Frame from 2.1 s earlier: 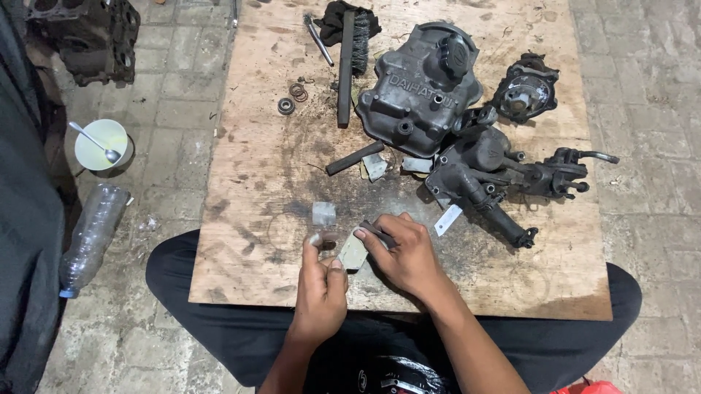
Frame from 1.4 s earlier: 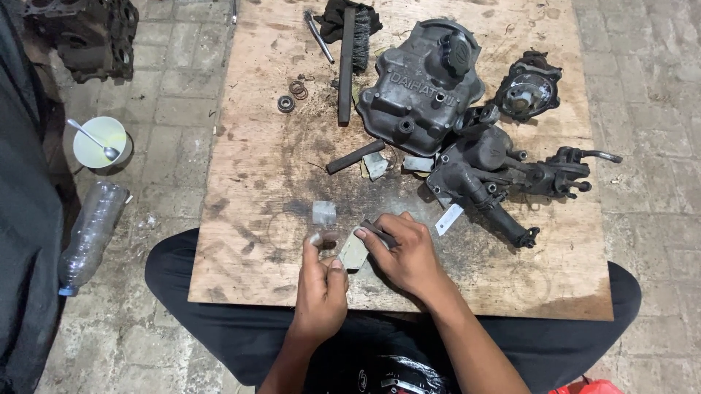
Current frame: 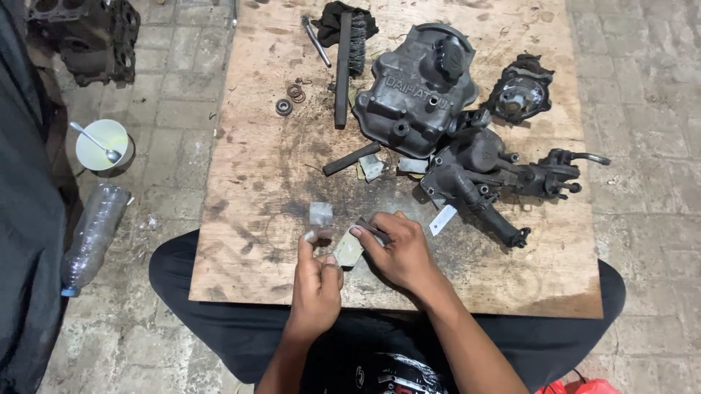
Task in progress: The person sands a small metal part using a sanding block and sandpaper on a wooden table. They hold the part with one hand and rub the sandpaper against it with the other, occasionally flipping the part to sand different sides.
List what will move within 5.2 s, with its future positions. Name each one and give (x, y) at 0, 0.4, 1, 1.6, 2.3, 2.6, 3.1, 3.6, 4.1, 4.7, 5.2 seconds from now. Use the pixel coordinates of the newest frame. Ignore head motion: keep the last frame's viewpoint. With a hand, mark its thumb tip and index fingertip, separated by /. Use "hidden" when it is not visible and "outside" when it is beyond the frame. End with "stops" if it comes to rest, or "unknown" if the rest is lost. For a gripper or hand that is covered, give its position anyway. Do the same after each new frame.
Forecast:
small flat metal bracket: (348, 248) (347, 249) (348, 252) (346, 249) (343, 257) stops
left hand: (330, 263)/(331, 231) (325, 258)/(332, 232) (330, 265)/(328, 235) (327, 261)/(328, 238) (321, 276)/(321, 242) (319, 279)/(320, 244) (320, 280)/(322, 250) (322, 280)/(322, 247) stops

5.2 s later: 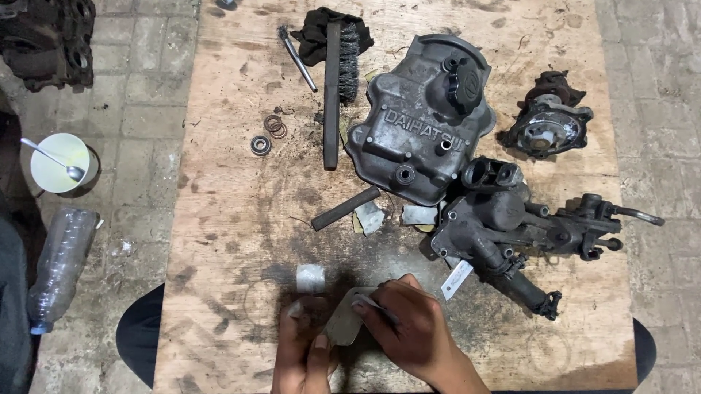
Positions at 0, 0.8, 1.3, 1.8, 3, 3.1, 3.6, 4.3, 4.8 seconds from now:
small flat metal bracket: (345, 320) (345, 321) (345, 321) (346, 319) (350, 309) (349, 308) (354, 304) (346, 313) (346, 307)
sanding block wrapped in sandpaper: (377, 306) (377, 307) (377, 307) (378, 306) (382, 299) (381, 298) (385, 294) (358, 303) (374, 293)
left hand: (321, 346)/(325, 304) (320, 348)/(322, 305) (323, 345)/(324, 304) (322, 345)/(322, 302) (328, 326)/(329, 288) (326, 325)/(329, 287) (332, 327)/(332, 286) (329, 335)/(327, 293) (323, 331)/(318, 290)
right hand: (358, 308)/(370, 316) (359, 310)/(366, 312) (359, 310)/(371, 316) (359, 307)/(373, 315) (365, 300)/(382, 312) (365, 300)/(382, 312) (367, 288)/(382, 298) (365, 307)/(356, 307) (363, 284)/(371, 300)

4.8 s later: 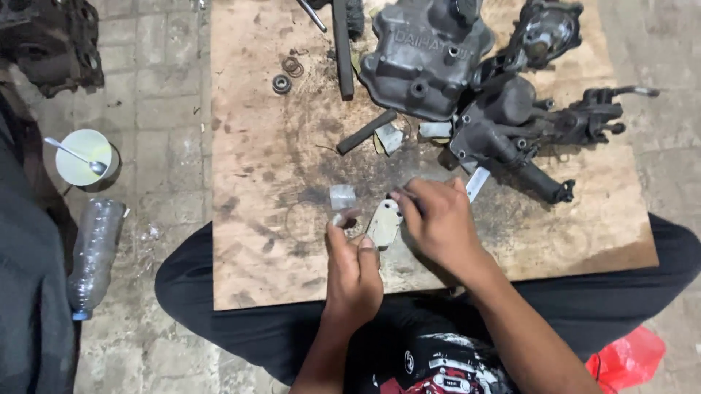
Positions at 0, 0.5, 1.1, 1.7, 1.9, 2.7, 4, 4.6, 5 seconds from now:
small flat metal bracket: (384, 222) (387, 212) (384, 211) (385, 209) (385, 217) (391, 219) (387, 211) (393, 214) (392, 211)
sanding block wrapped in sandpaper: (410, 200) (390, 225) (393, 217) hidden hidden (410, 194) hidden hidden hidden
left hand: (367, 244)/(357, 212) (368, 244)/(360, 208) (372, 244)/(357, 209) (373, 254)/(359, 205) (371, 257)/(357, 206) (386, 251)/(351, 215) (377, 249)/(359, 205) (386, 252)/(362, 211) (388, 252)/(355, 219)
right hand: (398, 195)/(408, 206) (381, 225)/(377, 228) (387, 222)/(388, 222) (390, 230)/(383, 221) (382, 232)/(372, 235) (393, 193)/(399, 207) (386, 228)/(381, 222) (399, 234)/(392, 230) (403, 224)/(400, 224)

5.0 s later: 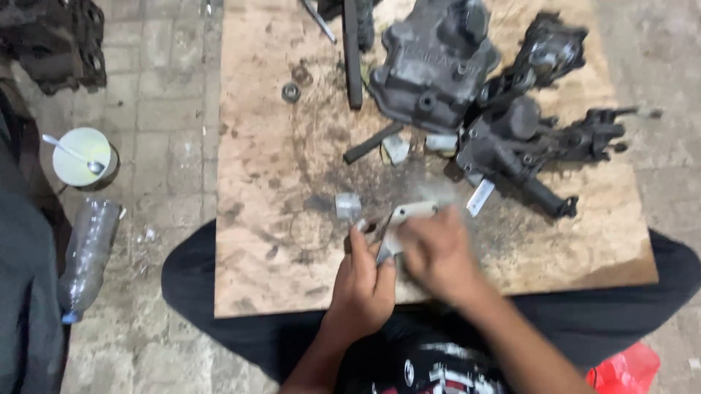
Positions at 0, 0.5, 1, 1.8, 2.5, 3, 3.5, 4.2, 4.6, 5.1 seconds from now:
small flat metal bracket: (395, 224) (394, 224) (390, 222) (393, 229) (390, 238) (386, 239) (389, 237) (377, 244) (384, 238) (390, 234)
sanding block wrapped in sandpaper: hidden (447, 246) (417, 261) (436, 218) (421, 205) (405, 210) (414, 209) (392, 227) (403, 216) (443, 218)
left hand: (390, 265)/(359, 231) (377, 270)/(388, 237) (371, 269)/(365, 225) (376, 272)/(375, 234) (370, 276)/(366, 232) (370, 274)/(364, 234) (372, 271)/(365, 236) (365, 270)/(361, 234) (367, 270)/(363, 235) (373, 272)/(365, 237)
right hand: (405, 238)/(402, 238) (433, 257)/(433, 216) (410, 270)/(399, 229) (431, 215)/(429, 206) (416, 202)/(427, 219) (397, 208)/(404, 223) (411, 214)/(410, 213) (391, 226)/(399, 237) (402, 209)/(399, 216) (442, 209)/(457, 226)

